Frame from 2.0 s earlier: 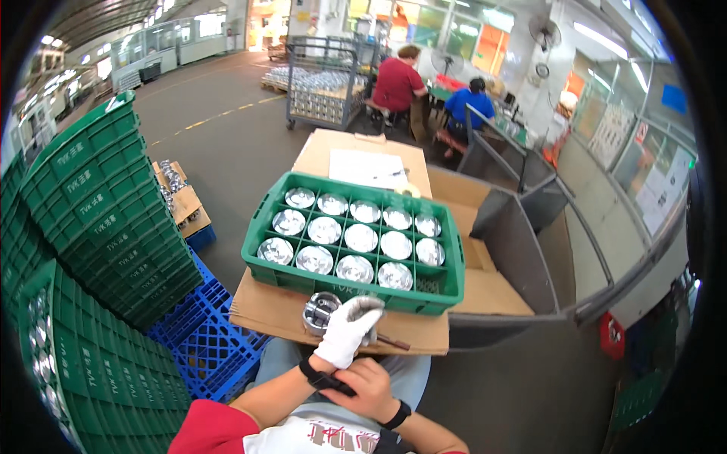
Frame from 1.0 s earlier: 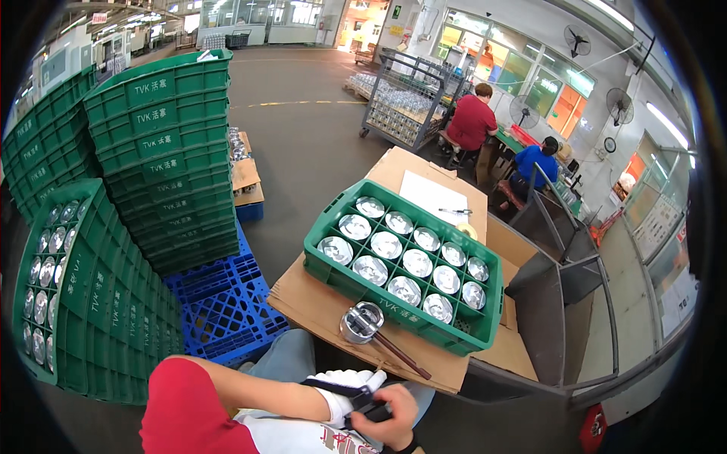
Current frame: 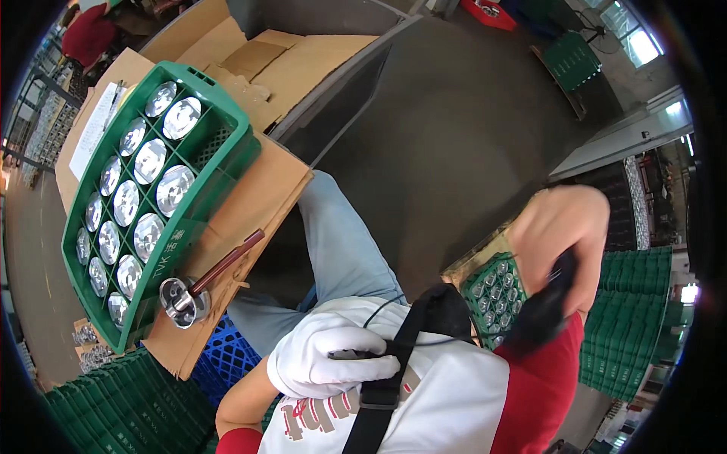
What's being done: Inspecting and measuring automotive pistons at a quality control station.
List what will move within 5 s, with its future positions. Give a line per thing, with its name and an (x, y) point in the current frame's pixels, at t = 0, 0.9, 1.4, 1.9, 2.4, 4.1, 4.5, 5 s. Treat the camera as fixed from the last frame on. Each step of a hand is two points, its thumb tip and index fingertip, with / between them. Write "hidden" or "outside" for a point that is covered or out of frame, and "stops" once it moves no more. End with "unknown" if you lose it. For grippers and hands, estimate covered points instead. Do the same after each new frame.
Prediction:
left hand: (360, 369)/(389, 367) (378, 307)/(374, 286) (358, 313)/(343, 295) (348, 315)/(335, 293) (286, 354)/(284, 332) (201, 354)/(180, 341) (216, 376)/(181, 363) (183, 345)/(173, 352)
right hand: (569, 318)/(551, 288) (375, 316)/(377, 284) (383, 337)/(381, 297) (375, 342)/(370, 304) (441, 308)/(405, 284) (272, 371)/(198, 321) (223, 351)/(200, 326) (223, 346)/(197, 322)

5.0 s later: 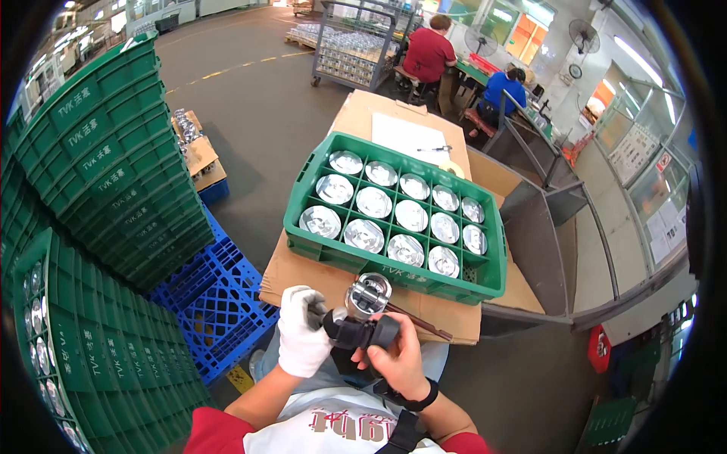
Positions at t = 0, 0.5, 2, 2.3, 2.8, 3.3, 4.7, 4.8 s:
steel plug gauge with red-brown handle: (404, 316) (404, 316) (404, 316) (393, 316) (386, 336) (501, 342) (534, 351) (521, 346)
silver aluminium piston: (369, 295) (369, 295) (369, 295) (369, 295) (344, 317) (475, 250) (477, 275) (477, 275)
silver aluminium piston: (475, 239) (475, 239) (475, 239) (475, 239) (475, 239) (475, 239) (490, 217) (494, 201)
left hand: (334, 310)/(320, 301) (294, 293)/(302, 314) (385, 237)/(389, 234) (349, 283)/(346, 274) (328, 290)/(352, 309) (484, 252)/(469, 246) (489, 210)/(478, 193) (487, 191)/(488, 181)
right hand: (368, 349)/(374, 322) (339, 351)/(362, 318) (320, 360)/(330, 332) (405, 339)/(420, 330) (395, 346)/(396, 337) (495, 356)/(488, 354) (526, 371)/(524, 367) (512, 367)/(512, 363)

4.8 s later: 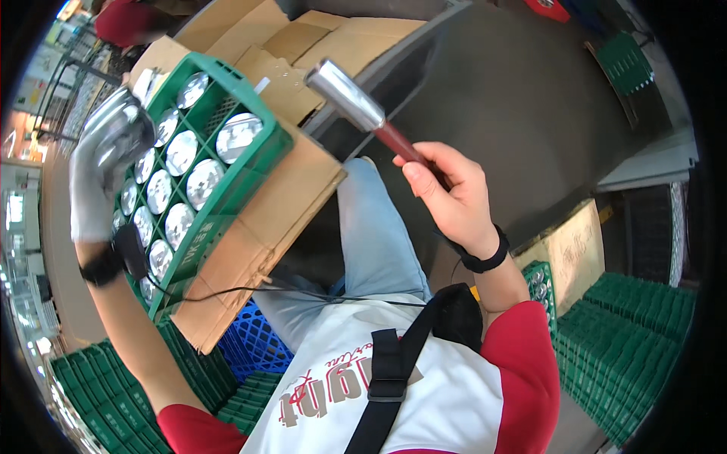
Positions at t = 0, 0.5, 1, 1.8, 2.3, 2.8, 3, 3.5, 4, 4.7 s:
steel plug gauge with red-brown handle: (384, 129) (262, 288) (269, 268) (257, 278) (232, 298) (217, 271) (239, 227) (342, 169) (336, 185) (283, 235)
silver aluminium piston: (120, 123) (202, 316) (216, 301) (220, 293) (225, 299) (197, 275) (184, 247) (203, 112) (213, 110) (213, 110)
silver aluminium piston: (182, 152) (182, 152) (182, 152) (182, 152) (182, 152) (182, 152) (182, 152) (188, 150) (193, 148) (131, 192)
left hand: (101, 142)/(109, 116) (185, 318)/(206, 295) (199, 286)/(233, 282) (250, 292)/(204, 279) (211, 311)/(207, 282) (161, 279)/(220, 254) (146, 247)/(210, 223) (213, 96)/(192, 102) (203, 144)/(186, 130) (98, 198)/(124, 177)
right hand: (404, 171)/(402, 160) (303, 276)/(306, 263) (301, 257)/(300, 245) (289, 267)/(292, 255) (256, 289)/(261, 275) (254, 264)/(257, 251) (276, 227)/(278, 206) (361, 184)/(360, 175) (359, 197)/(359, 186) (319, 231)/(319, 215)

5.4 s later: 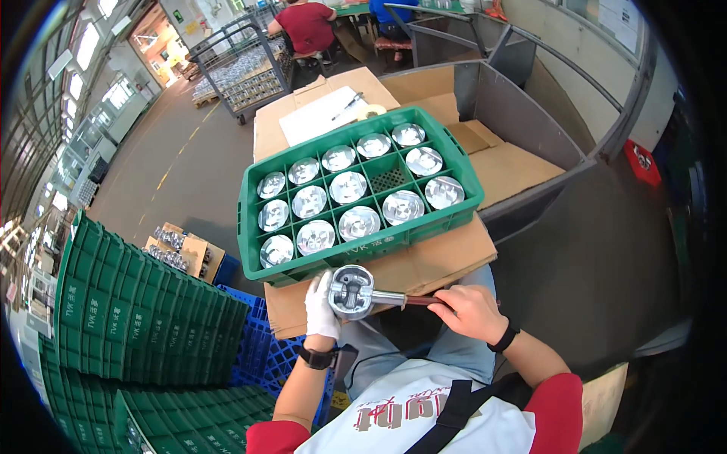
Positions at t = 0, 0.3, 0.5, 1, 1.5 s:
left hand: (319, 274)/(331, 268) (373, 305)/(344, 273) (371, 302)/(348, 275) (374, 300)/(349, 276) (374, 296)/(347, 274)
right hand: (434, 310)/(441, 301) (431, 307)/(438, 299) (429, 301)/(437, 294) (427, 295)/(435, 288) (426, 295)/(435, 288)

